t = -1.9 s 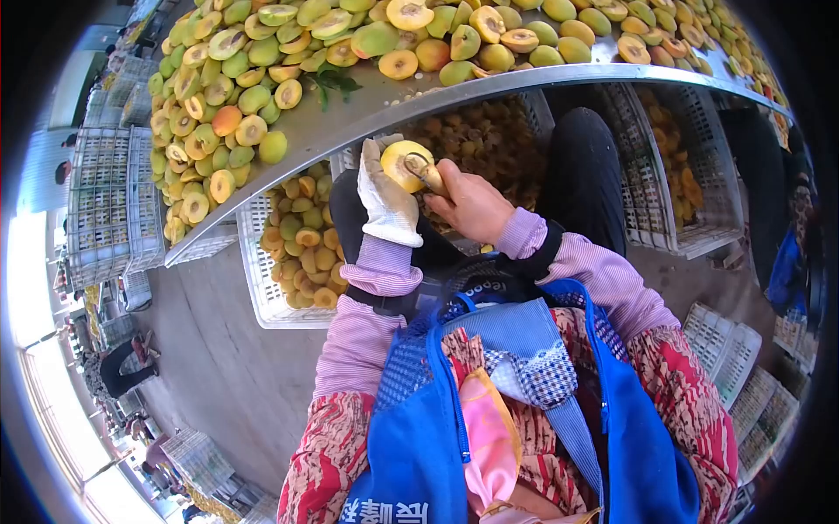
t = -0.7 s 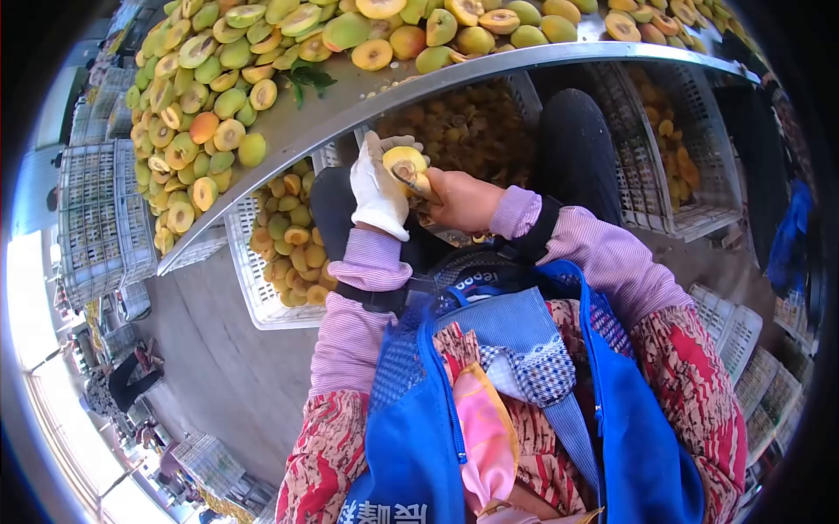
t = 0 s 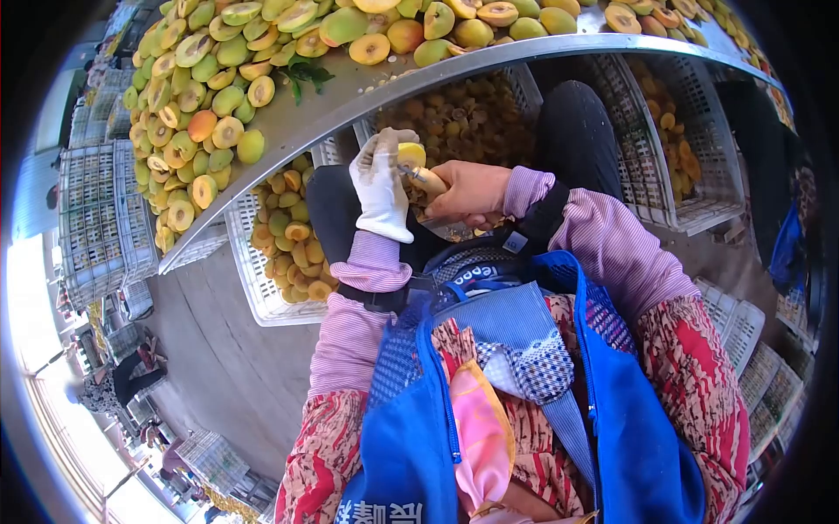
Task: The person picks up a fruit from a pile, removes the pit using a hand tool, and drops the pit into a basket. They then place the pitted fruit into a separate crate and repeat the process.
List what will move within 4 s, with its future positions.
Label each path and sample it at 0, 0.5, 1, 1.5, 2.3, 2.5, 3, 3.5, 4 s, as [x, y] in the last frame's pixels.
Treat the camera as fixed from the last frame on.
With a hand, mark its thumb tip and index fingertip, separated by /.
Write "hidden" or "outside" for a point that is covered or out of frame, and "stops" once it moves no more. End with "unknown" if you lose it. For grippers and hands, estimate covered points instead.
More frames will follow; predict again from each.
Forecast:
wooden-handled pitting tool: [425, 179] [431, 184] [439, 193] [436, 193] [426, 138] [451, 141] [445, 137] [438, 133] [413, 170]
yellow peach half: [410, 156] [419, 160] [428, 169] [423, 165] [400, 153] [383, 162] hidden hidden hidden
green-skinned peach half: [343, 25] [343, 25] [343, 25] [343, 25] [343, 25] [343, 25] [343, 25] [343, 25] [381, 160]
left hand: [387, 132]/[403, 137] [402, 142]/[421, 141] [420, 157]/[430, 152] [396, 137]/[418, 139] [367, 144]/[386, 134] [345, 148]/[367, 134] [263, 123]/[247, 119] [370, 51]/[353, 49] [332, 141]/[376, 134]
right hand: [431, 214]/[431, 211] [439, 219]/[446, 213] [449, 225]/[445, 221] [443, 230]/[445, 222] [443, 158]/[449, 148] [454, 172]/[463, 155] [468, 216]/[454, 205] [430, 160]/[436, 141] [409, 197]/[422, 185]

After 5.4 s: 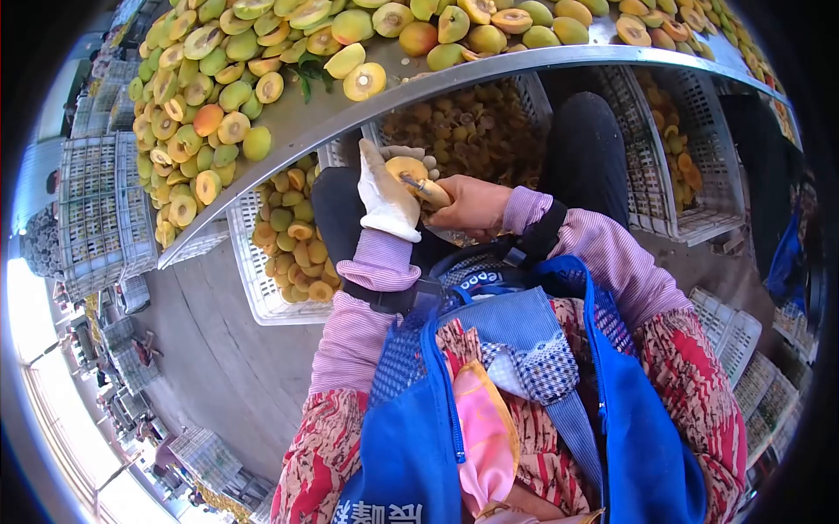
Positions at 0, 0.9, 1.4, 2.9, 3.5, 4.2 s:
wooden-handled pitting tool: [430, 191] [448, 169] [447, 135] [411, 166] stops
pale yellow peach half: [345, 60] [345, 60] [364, 42] [382, 150] [383, 145] [378, 145]
left hand: [360, 141]/[402, 154] [270, 155]/[282, 158] [391, 69]/[361, 65] [324, 141]/[383, 130] [340, 136]/[377, 125] [351, 136]/[379, 130]
right hand: [433, 222]/[433, 214] [444, 200]/[462, 200] [438, 157]/[445, 162] [415, 192]/[423, 174] [418, 187]/[426, 168] [416, 192]/[418, 175]

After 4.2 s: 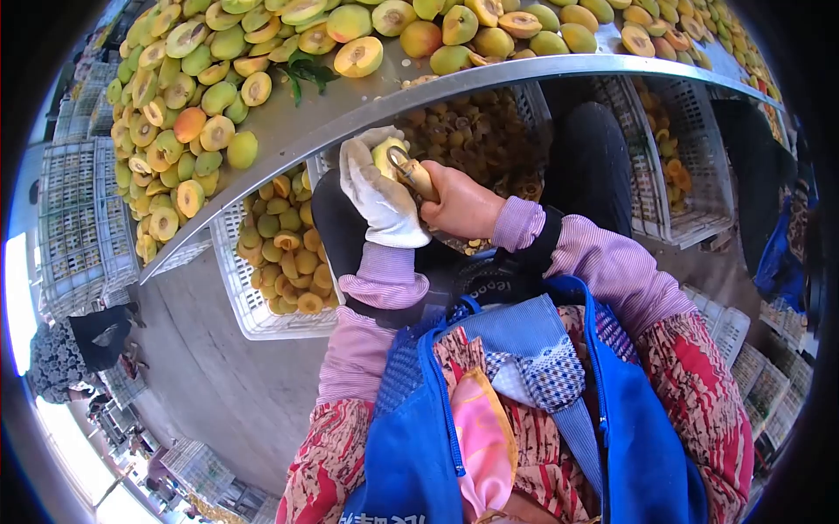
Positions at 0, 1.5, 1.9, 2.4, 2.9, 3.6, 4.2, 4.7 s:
wooden-handled pitting tool: [414, 176] [450, 206] [439, 216] [441, 215] [442, 205] [446, 188] [449, 175] [419, 185]
pale yellow peach half: [389, 157] [448, 190] [436, 199] [434, 198] [440, 197] hidden hidden hidden
orange-yellow peach half: [358, 56] [358, 56] [358, 56] [358, 56] [358, 56] [358, 56] [384, 50] [388, 170]
left hand: [354, 145]/[384, 139] [427, 157]/[433, 159] [420, 163]/[437, 161] [423, 168]/[429, 158] [407, 160]/[424, 159] [207, 214]/[187, 222] [388, 50]/[362, 41] [339, 151]/[375, 140]
right hand: [421, 206]/[422, 187] [458, 246]/[459, 237] [433, 252]/[441, 243] [443, 253]/[448, 246] [452, 236]/[450, 216] [462, 210]/[464, 195] [449, 193]/[456, 177] [422, 214]/[437, 193]

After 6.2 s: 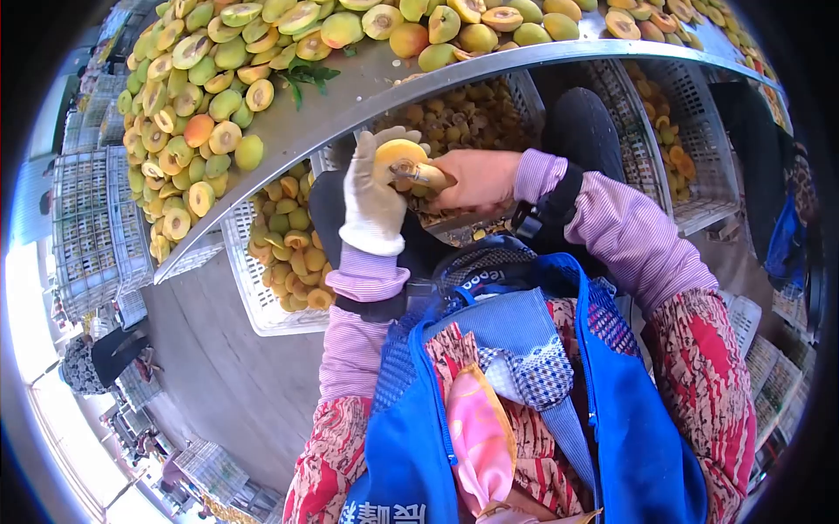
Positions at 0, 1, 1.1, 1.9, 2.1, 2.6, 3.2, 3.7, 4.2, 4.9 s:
wooden-handled pitting tool: [425, 174] [424, 183] [425, 183] [447, 159] [451, 139] [427, 149] [400, 170] [411, 169] [415, 178] [421, 179]
orange-yellow peach half: [400, 160] [405, 157] [410, 158] [267, 203] hidden hidden hidden hidden hidden hidden
yellow peach half with brown center: [260, 94] [260, 94] [260, 94] [260, 94] [260, 94] [279, 94] [375, 160] [387, 156] [390, 163] [396, 158]
left hand: [362, 136]/[397, 135] [377, 131]/[402, 131] [382, 131]/[407, 131] [258, 188]/[256, 181] [225, 169]/[214, 165] [281, 97]/[272, 95] [310, 150]/[371, 139] [325, 137]/[386, 133] [337, 134]/[393, 138] [363, 124]/[398, 136]
right hand: [441, 207]/[440, 202] [429, 212]/[443, 211] [435, 210]/[450, 207] [455, 172]/[462, 154] [451, 167]/[457, 145] [424, 171]/[431, 163] [404, 195]/[418, 177] [420, 195]/[415, 173] [422, 204]/[414, 186] [431, 211]/[420, 204]

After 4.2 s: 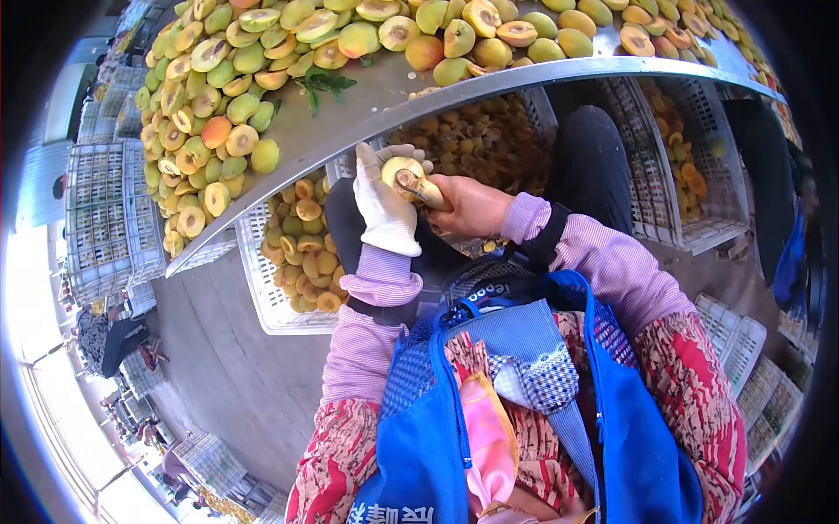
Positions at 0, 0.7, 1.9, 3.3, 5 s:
wooden-handled pitting tool: [426, 191] [431, 193] [452, 197] [408, 177] [431, 196]
yellow peach half with brown center: [401, 177] [407, 173] [426, 172] hidden hidden
yellow-green peach half: [265, 156] [265, 156] [265, 156] [386, 164] [413, 175]
left hand: [351, 147]/[405, 152] [376, 137]/[410, 150] [400, 139]/[422, 142] [342, 151]/[377, 137] [392, 142]/[415, 152]
right hand: [431, 217]/[425, 199] [440, 225]/[430, 217] [468, 231]/[475, 226] [405, 205]/[418, 185] [433, 230]/[437, 225]

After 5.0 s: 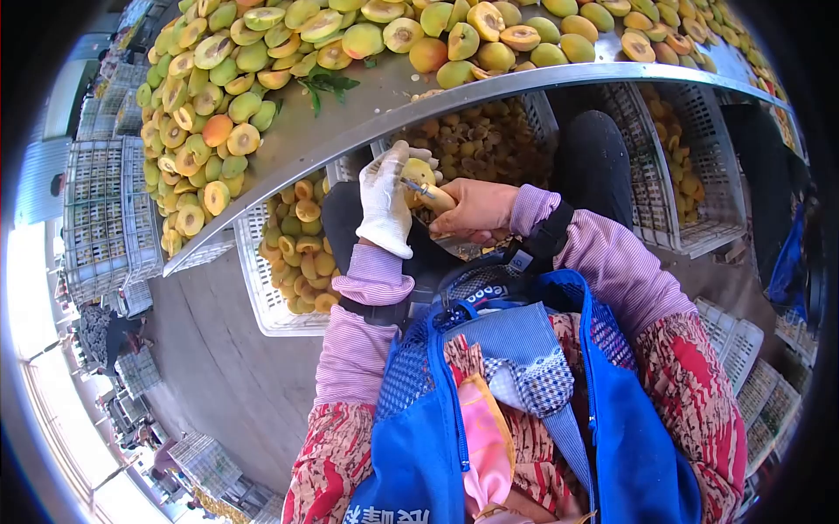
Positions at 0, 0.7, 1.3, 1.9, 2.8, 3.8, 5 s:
wooden-handled pitting tool: [434, 198] [447, 204] [454, 208] [446, 199] [446, 159] [449, 140] [426, 187]
yellow-green peach half: [416, 177] [308, 194] hidden hidden hidden hidden hidden
greenish peach half: [463, 41] [463, 41] [463, 41] [464, 32] [401, 168] [401, 160] [401, 178]
round peach half: hidden hidden [224, 183] [247, 168] stops
left hand: [395, 143]/[418, 153] [292, 176]/[299, 175] [232, 182]/[214, 182] [468, 38]/[440, 19] [363, 148]/[398, 141] [382, 152]/[397, 135] [363, 157]/[400, 149]
right hand: [435, 232]/[439, 226] [483, 232]/[481, 224] [456, 220]/[458, 205] [456, 220]/[462, 201] [435, 187]/[443, 181] [435, 156]/[446, 146] [424, 212]/[435, 187]

